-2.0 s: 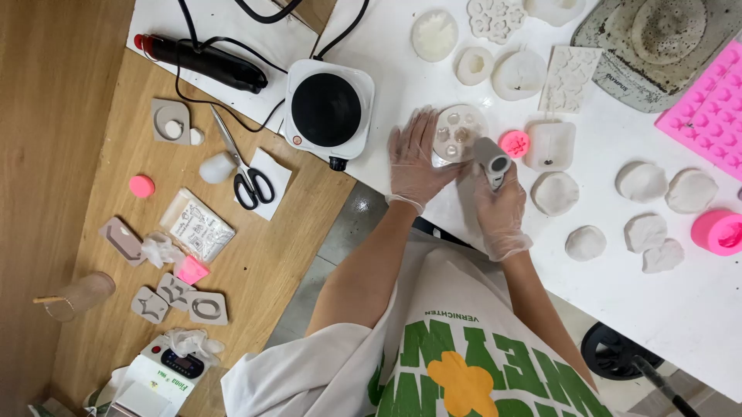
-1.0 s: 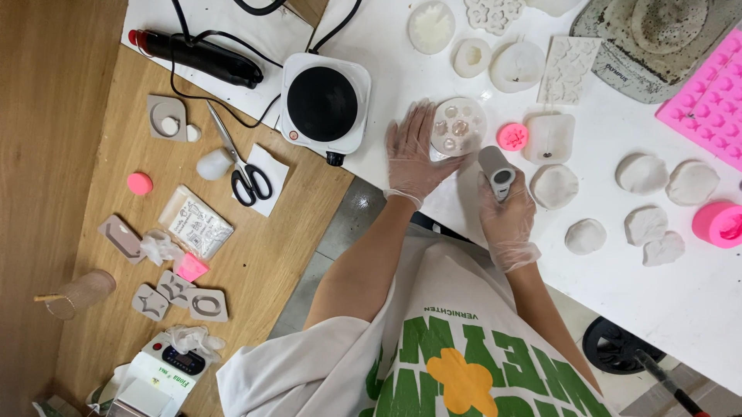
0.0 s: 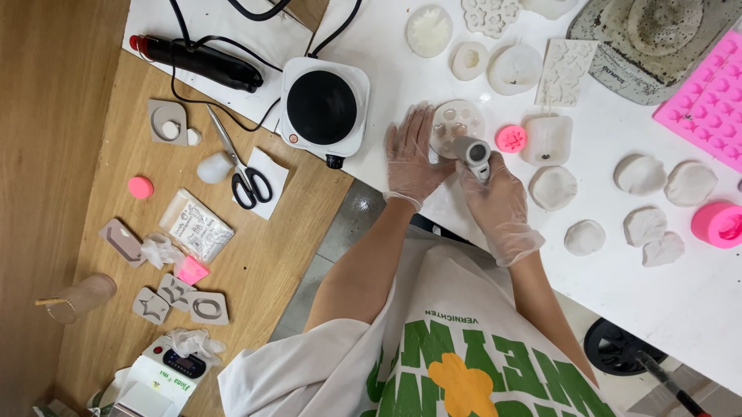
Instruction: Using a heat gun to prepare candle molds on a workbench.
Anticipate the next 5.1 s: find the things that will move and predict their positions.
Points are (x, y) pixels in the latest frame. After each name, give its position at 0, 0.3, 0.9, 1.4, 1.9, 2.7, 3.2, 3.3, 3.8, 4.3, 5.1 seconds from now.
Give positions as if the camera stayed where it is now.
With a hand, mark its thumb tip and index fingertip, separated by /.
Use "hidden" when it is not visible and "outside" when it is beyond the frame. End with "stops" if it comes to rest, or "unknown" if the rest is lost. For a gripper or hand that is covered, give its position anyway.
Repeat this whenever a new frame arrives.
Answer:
small grey handheld heat gun: (474, 156) (498, 129) (513, 137) (536, 151) (520, 45) (592, 5) (519, 18) (534, 12) outside outside (523, 6)
right hand: (468, 166)/(486, 158) (471, 150)/(490, 141) (494, 155)/(504, 156) (527, 167)/(514, 163) (512, 78)/(527, 56) (554, 51)/(562, 39) (505, 73)/(529, 37) (514, 72)/(530, 43) (540, 48)/(582, 22) (531, 50)/(537, 32) (512, 57)/(523, 41)

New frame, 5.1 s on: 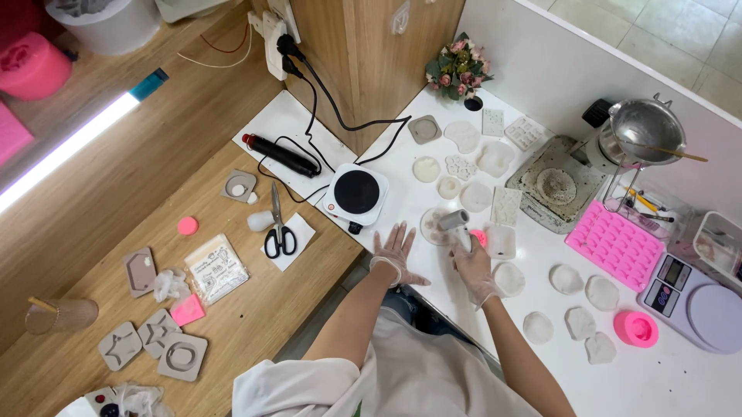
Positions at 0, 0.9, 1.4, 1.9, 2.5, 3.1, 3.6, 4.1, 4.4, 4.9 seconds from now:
small grey handheld heat gun: (456, 225) (474, 217) (464, 214) (445, 222) (456, 224) (471, 226) (468, 228) (467, 232) (467, 234) (462, 241)
left hand: (427, 282)/(412, 231) (428, 283)/(414, 231) (427, 286)/(414, 233) (426, 288)/(413, 235) (428, 289)/(414, 238) (430, 295)/(417, 243) (429, 298)/(416, 247) (430, 299)/(417, 247) (430, 302)/(416, 249) (439, 275)/(420, 237)
right hand: (454, 245)/(458, 242) (463, 236)/(466, 233) (456, 238)/(469, 226) (450, 241)/(456, 230) (456, 245)/(468, 235) (463, 245)/(476, 239) (463, 250)/(472, 241) (464, 253)/(471, 247) (466, 255)/(468, 250) (460, 259)/(468, 255)

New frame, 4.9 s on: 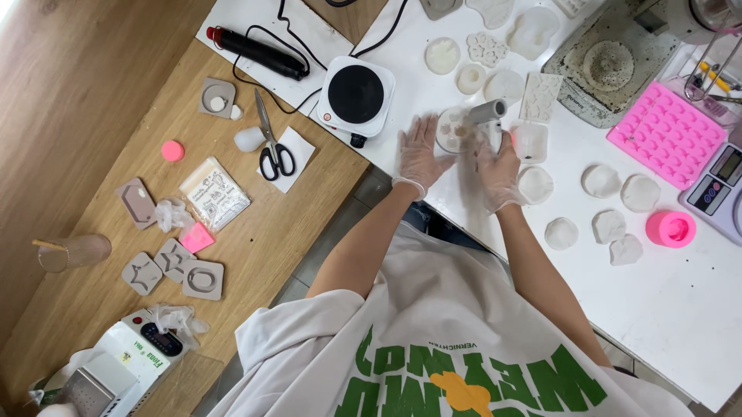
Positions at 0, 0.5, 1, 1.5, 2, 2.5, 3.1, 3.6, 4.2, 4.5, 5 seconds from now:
small grey handheld heat gun: (488, 118) (507, 122) (498, 123) (487, 126) (486, 126) (480, 123) (492, 147) (483, 135) (478, 129) (455, 151) (480, 132)
right hand: (483, 143)/(494, 135) (498, 146)/(499, 142) (491, 149)/(494, 147) (483, 148)/(494, 143) (480, 148)/(483, 145) (475, 143)/(491, 134) (484, 162)/(500, 152) (475, 157)/(490, 149) (472, 152)/(487, 143) (450, 167)/(463, 153) (470, 155)/(486, 139)

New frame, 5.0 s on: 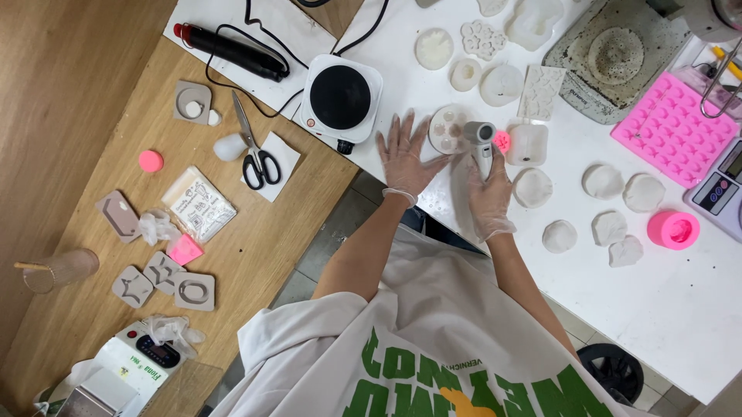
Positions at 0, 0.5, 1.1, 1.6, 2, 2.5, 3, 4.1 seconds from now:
small grey handheld heat gun: (480, 139) (460, 153) (487, 120) (487, 129) (506, 133) (505, 119) (517, 123) (496, 141)
left hand: (451, 161)/(429, 120) (448, 162)/(429, 118) (450, 159)/(428, 117) (450, 166)/(431, 121) (447, 171)/(430, 123) (439, 171)/(431, 135) (396, 131)/(420, 133) (458, 172)/(433, 113)
right hand: (468, 164)/(486, 147) (452, 175)/(466, 160) (476, 145)/(493, 127) (474, 149)/(491, 139) (495, 159)/(505, 147) (496, 153)/(509, 134) (504, 155)/(512, 138) (487, 171)/(499, 157)

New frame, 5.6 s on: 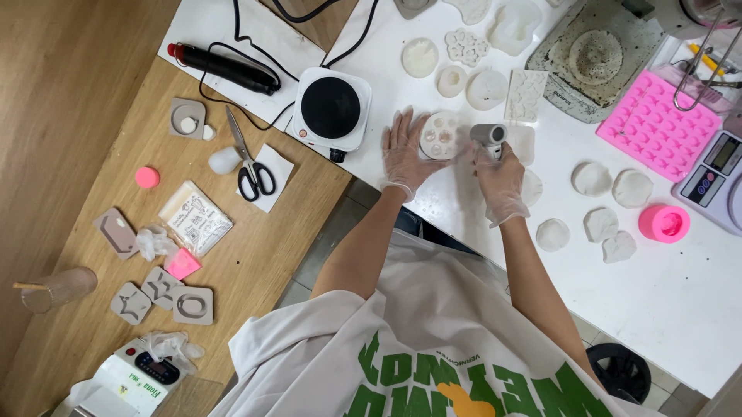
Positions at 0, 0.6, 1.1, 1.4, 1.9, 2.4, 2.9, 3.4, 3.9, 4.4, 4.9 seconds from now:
small grey handheld heat gun: (489, 138) (480, 143) (478, 133) (471, 133) (466, 134) (469, 132) (477, 128) (474, 130) (458, 124) (478, 127) (449, 146)
right hand: (475, 150)/(484, 149) (465, 156)/(473, 155) (465, 150)/(482, 139) (463, 147)/(478, 135) (456, 147)/(471, 141) (461, 146)/(478, 137) (467, 141)/(485, 134) (468, 150)/(484, 133) (456, 144)/(471, 128) (468, 142)/(486, 132) (443, 162)/(459, 150)

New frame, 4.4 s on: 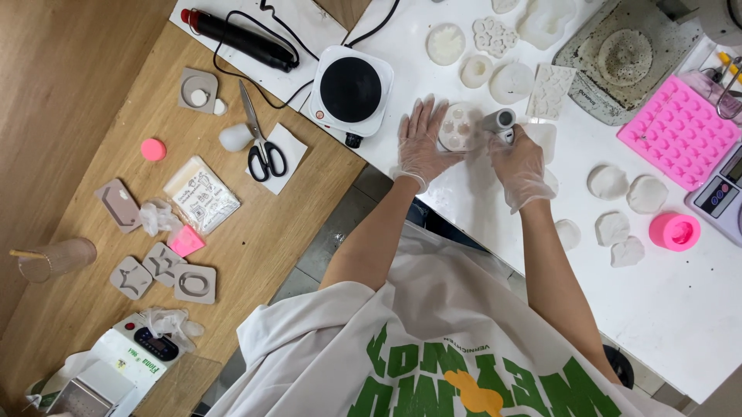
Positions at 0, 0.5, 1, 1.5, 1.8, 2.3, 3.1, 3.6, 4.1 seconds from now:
small grey handheld heat gun: (500, 124) (468, 143) (480, 103) (493, 133) (467, 122) (501, 115) (473, 112) (468, 119) (470, 112)
left hand: (465, 157)/(445, 101) (458, 160)/(446, 103) (463, 153)/(445, 94) (466, 152)/(447, 91) (460, 146)/(444, 91) (461, 151)/(446, 90) (456, 145)/(448, 87) unknown
right hand: (489, 139)/(506, 130) (461, 159)/(477, 147) (474, 119)/(489, 106) (488, 152)/(500, 140) (458, 137)/(475, 125) (492, 140)/(506, 121) (476, 121)/(481, 119) (472, 132)/(478, 133) (469, 125)/(472, 125)

